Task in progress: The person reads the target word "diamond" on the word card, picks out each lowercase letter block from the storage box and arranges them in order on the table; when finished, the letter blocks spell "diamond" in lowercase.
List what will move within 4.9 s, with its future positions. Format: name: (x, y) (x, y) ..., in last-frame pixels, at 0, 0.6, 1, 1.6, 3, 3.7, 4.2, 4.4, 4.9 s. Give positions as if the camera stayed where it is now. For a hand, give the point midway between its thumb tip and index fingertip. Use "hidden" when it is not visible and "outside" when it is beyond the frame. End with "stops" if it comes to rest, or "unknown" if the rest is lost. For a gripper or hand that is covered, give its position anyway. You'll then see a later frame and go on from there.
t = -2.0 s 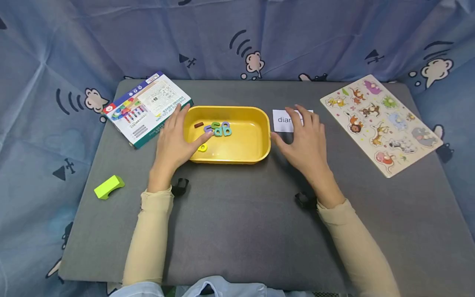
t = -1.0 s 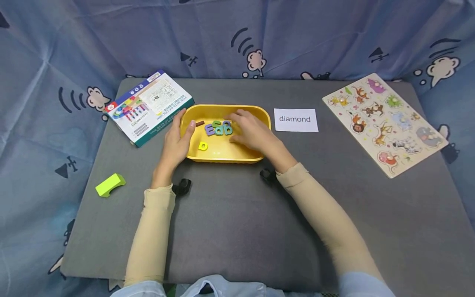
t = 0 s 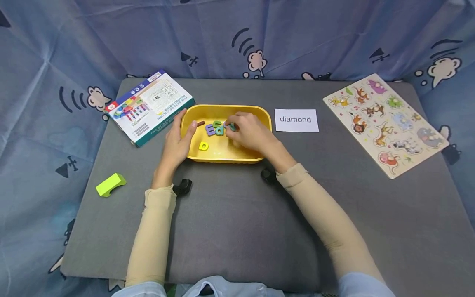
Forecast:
teal letter d block: (232, 127) (261, 123) (290, 127) (283, 143) (280, 147) stops
right hand: (235, 128) (267, 124) (295, 128) (290, 143) (258, 120) (216, 121) (205, 127) (205, 128) (210, 129)

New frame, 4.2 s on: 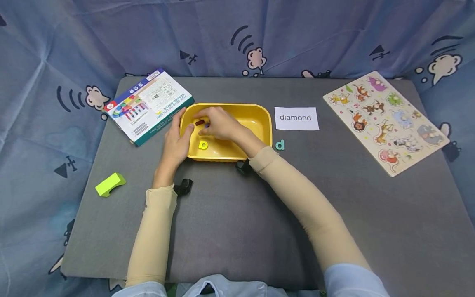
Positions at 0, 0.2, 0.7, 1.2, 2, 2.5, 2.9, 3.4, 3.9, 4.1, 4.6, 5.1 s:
dark red letter i block: (200, 122) (200, 123) (203, 124) (218, 118) (270, 118) (292, 136) (291, 144) stops
right hand: (205, 126) (205, 127) (210, 128) (222, 124) (275, 119) (298, 136) (297, 145) (295, 146) (288, 126) (276, 121) (242, 124) (228, 129)

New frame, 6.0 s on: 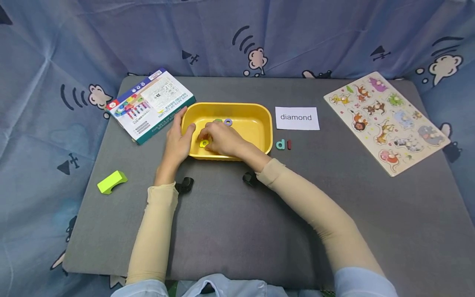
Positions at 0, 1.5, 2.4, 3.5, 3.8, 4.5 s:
yellow letter a block: (204, 143) (236, 126) (297, 131) (298, 145) stops
right hand: (211, 144) (240, 130) (302, 133) (296, 129) (272, 122) (230, 128)

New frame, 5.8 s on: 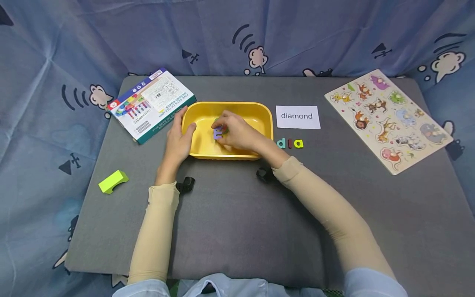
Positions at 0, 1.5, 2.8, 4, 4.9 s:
purple letter m block: (217, 133) (303, 131) (311, 144) stops
right hand: (223, 135) (308, 131) (316, 144) (251, 123) (237, 129)

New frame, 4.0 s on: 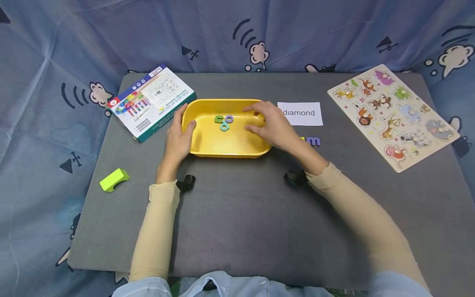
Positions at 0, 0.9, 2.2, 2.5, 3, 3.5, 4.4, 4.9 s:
purple letter o block: (229, 119) (232, 124) (293, 114) (313, 125) (330, 138) (327, 142) stops
right hand: (252, 120) (237, 126) (297, 115) (318, 125) (335, 138) (333, 141) (303, 125) (254, 120)

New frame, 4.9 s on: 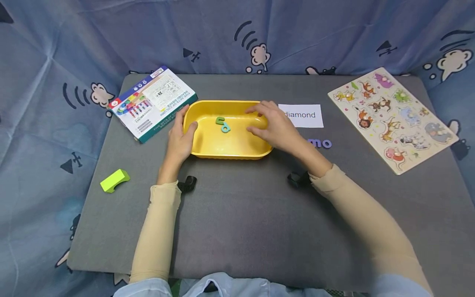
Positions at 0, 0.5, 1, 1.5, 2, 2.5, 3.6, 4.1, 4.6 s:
green letter n block: (220, 120) (220, 120) (223, 125) (226, 130) (230, 129) (250, 124) (335, 135) (340, 143) (337, 143)
right hand: (255, 122) (235, 124) (226, 128) (231, 132) (234, 131) (255, 127) (340, 136) (344, 143) (341, 136)

